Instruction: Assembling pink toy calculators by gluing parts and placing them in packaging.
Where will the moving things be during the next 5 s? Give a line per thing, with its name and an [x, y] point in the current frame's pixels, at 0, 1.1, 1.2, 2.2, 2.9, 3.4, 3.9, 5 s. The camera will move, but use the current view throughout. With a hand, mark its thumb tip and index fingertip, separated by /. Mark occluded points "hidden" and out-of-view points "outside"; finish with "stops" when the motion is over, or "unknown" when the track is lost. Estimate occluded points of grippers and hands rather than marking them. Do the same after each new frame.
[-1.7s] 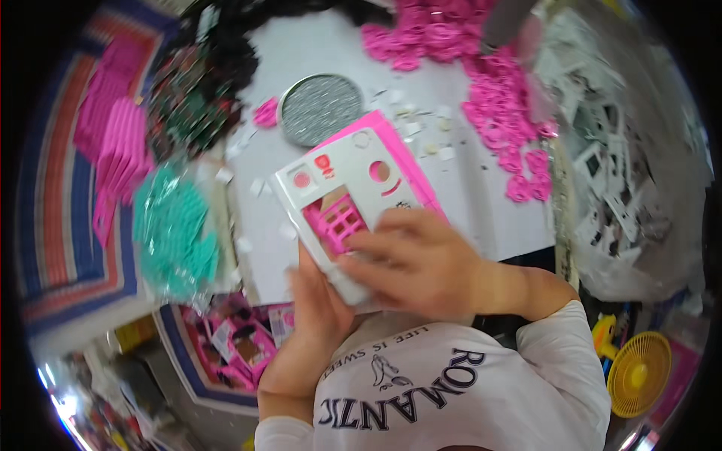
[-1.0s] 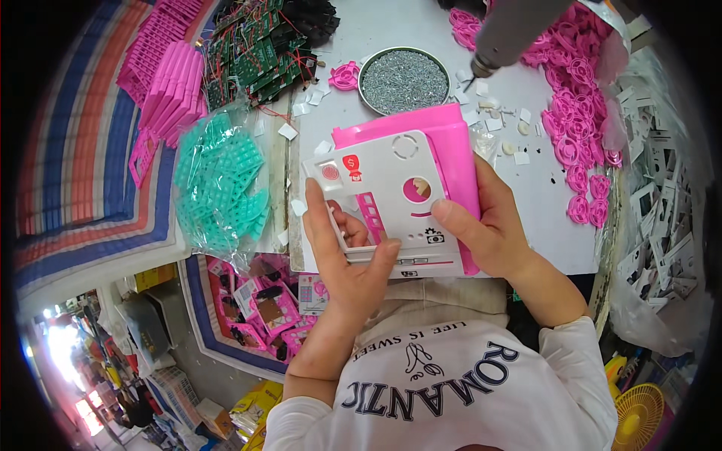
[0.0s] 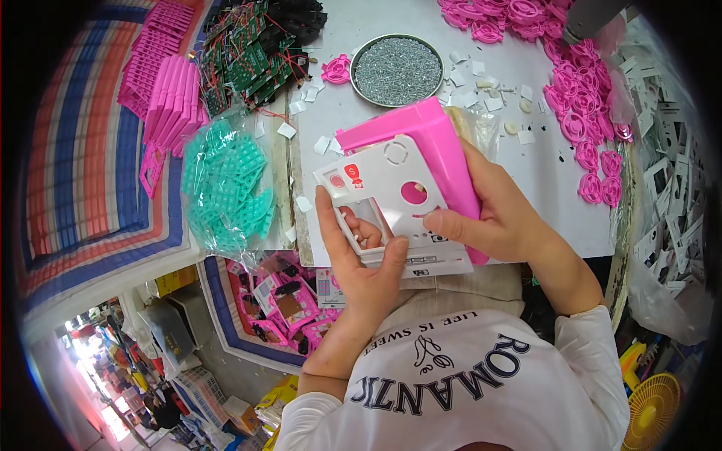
pink plastic calculator housing: [417, 175] [383, 166] [386, 166] [428, 164] [424, 172] stops
white printed faceplate: [390, 209] [388, 184] [391, 183] [414, 182] [409, 141] stops
small white round knob: hidden hidden hidden hidden [522, 106] [488, 145] [447, 190] [444, 185]
left hand: [403, 241]/[316, 190] [307, 174]/[332, 174] [311, 175]/[337, 172] [363, 211]/[375, 177] [428, 237]/[435, 197] [431, 230]/[432, 198] [431, 221]/[430, 209] [400, 72]/[388, 81]
right hand: [429, 218]/[418, 153] [442, 237]/[427, 182] [444, 234]/[430, 179] [478, 196]/[467, 173] [489, 222]/[477, 202] [519, 105]/[523, 102] [458, 184]/[460, 173] outside

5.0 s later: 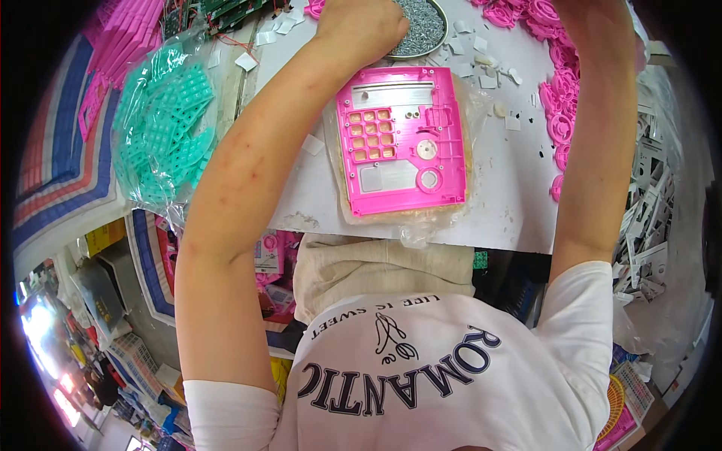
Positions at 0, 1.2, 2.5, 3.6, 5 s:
gray electric screwdriver: hidden [582, 140] [646, 109] [663, 89] [663, 89]
brown circuit board with wires: hidden hidden hidden [318, 180] [275, 182]
left hand: [394, 25]/[376, 32] [423, 178]/[419, 156] outside [247, 159]/[267, 104] [282, 183]/[249, 152]

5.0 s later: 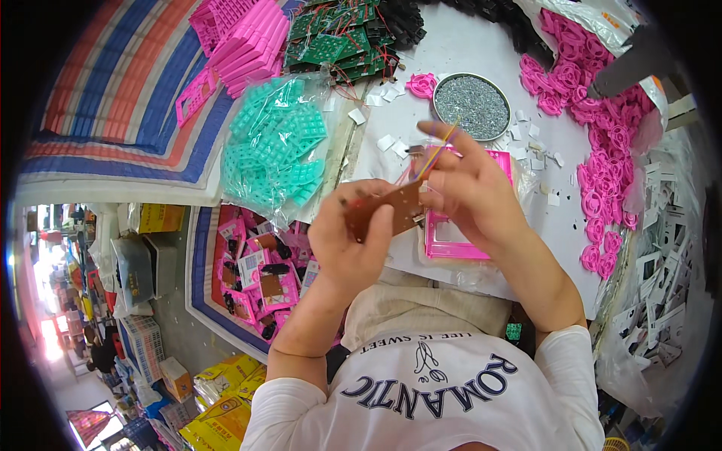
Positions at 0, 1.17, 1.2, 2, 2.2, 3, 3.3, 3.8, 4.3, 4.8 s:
brown circuit board with wires: [387, 211] [373, 213] [374, 213] [403, 225] [407, 228] [472, 304] [434, 268] [340, 271] [385, 314] [406, 301]
teal rubber keypad: hidden hidden hidden hidden hidden hidden hidden hidden [447, 217] [439, 194]
left hand: [390, 213]/[376, 185] [360, 219]/[367, 186] [361, 218]/[369, 185] [382, 227]/[420, 204] [398, 232]/[424, 205] [457, 313]/[463, 301] [414, 275]/[415, 264] [337, 277]/[338, 269] [381, 321]/[379, 310] [401, 310]/[397, 296]
right hand: [428, 180]/[421, 126] [455, 223]/[449, 211] [455, 225]/[449, 213] [429, 234]/[418, 241] [475, 198]/[441, 180] [489, 351]/[480, 273] [471, 294]/[460, 263] [318, 130]/[315, 117] [462, 206]/[465, 199] [452, 228]/[439, 193]

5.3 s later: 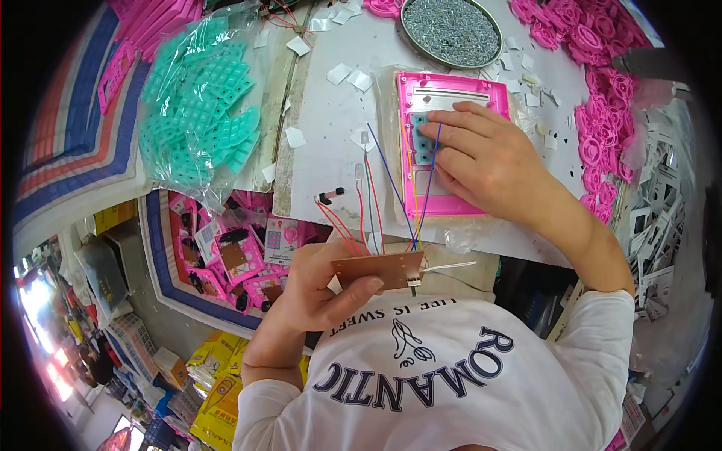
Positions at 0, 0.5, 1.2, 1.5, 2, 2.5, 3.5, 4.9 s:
gray electric screwdriver: [654, 63] [654, 63] [654, 63] [654, 63] [654, 63] [654, 63] [654, 63] [630, 194]
brown circuit board with wires: [379, 272] [373, 265] [457, 225] [452, 143] [443, 140] [433, 137] stops
left hand: [376, 282]/[367, 269] [365, 275]/[362, 257] [440, 266]/[447, 218] [444, 257]/[455, 213] [396, 295]/[399, 250] [428, 222]/[423, 160] [449, 1]/[430, 2] [450, 187]/[448, 179]
right hand: [444, 164]/[449, 155] [433, 225]/[418, 147] [486, 216]/[470, 194] [461, 129]/[453, 118] [446, 124]/[447, 108] [462, 166]/[458, 126] [451, 188]/[439, 143] [638, 252]/[612, 166]

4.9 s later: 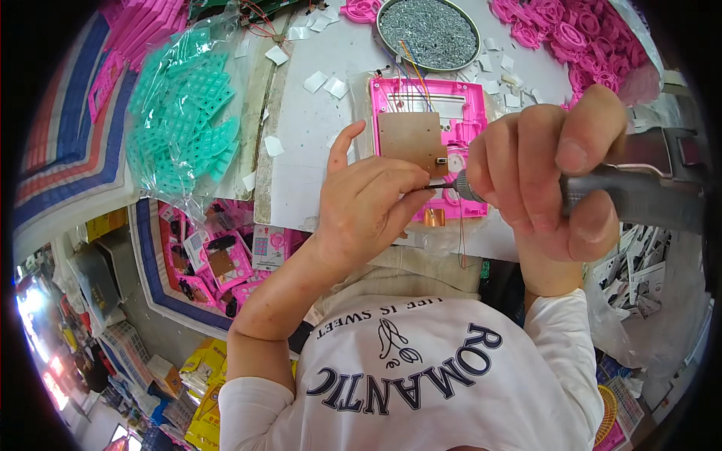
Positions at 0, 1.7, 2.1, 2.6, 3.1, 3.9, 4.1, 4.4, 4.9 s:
gray electric screwdriver: [604, 189] [613, 151] [582, 154] [577, 192] [581, 168] [536, 82] [559, 108] [585, 129] [587, 148]
left hand: [424, 190]/[420, 182] [438, 123]/[434, 111] [420, 29]/[413, 31] [409, 82]/[399, 83] [403, 180]/[395, 172] [401, 191]/[395, 175] [400, 155]/[393, 141] [399, 150]/[398, 139] [399, 169]/[397, 163]
right hand: [610, 252]/[576, 160] [608, 170]/[566, 109] [497, 171]/[484, 120] [417, 215]/[440, 169] [539, 221]/[478, 138] [421, 103]/[401, 74] [509, 124]/[436, 70] [596, 160]/[512, 86] [609, 205]/[531, 120]

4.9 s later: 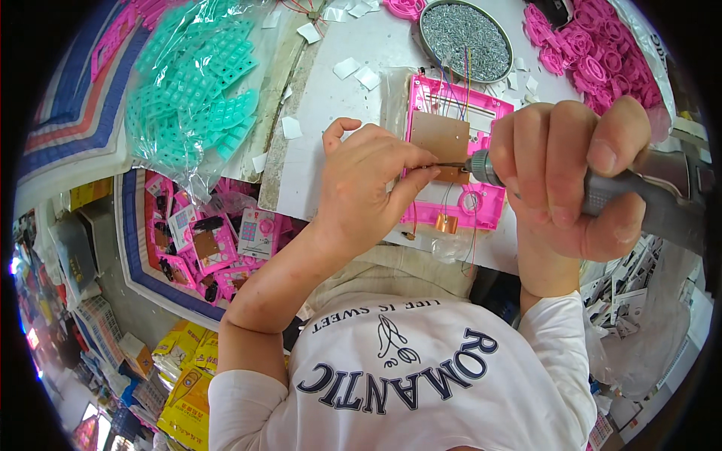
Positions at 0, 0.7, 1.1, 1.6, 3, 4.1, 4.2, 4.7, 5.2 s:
gray electric screwdriver: [615, 189] [616, 179] [583, 118] [596, 93] [664, 122] stops
left hand: [426, 172]/[427, 167] [439, 180]/[433, 150] [427, 204]/[424, 173] [442, 233]/[435, 210] [421, 176]/[427, 167] [427, 174]/[430, 170] [430, 175]/[433, 173] [424, 175]/[429, 166] [429, 171]/[434, 166]
right hand: [641, 248]/[608, 172] [582, 172]/[547, 118] [492, 98]/[482, 89] [521, 86]/[506, 41] [453, 168]/[452, 159] [451, 169]/[453, 162] [451, 171]/[453, 164] [453, 169]/[456, 162] [453, 181]/[454, 164]

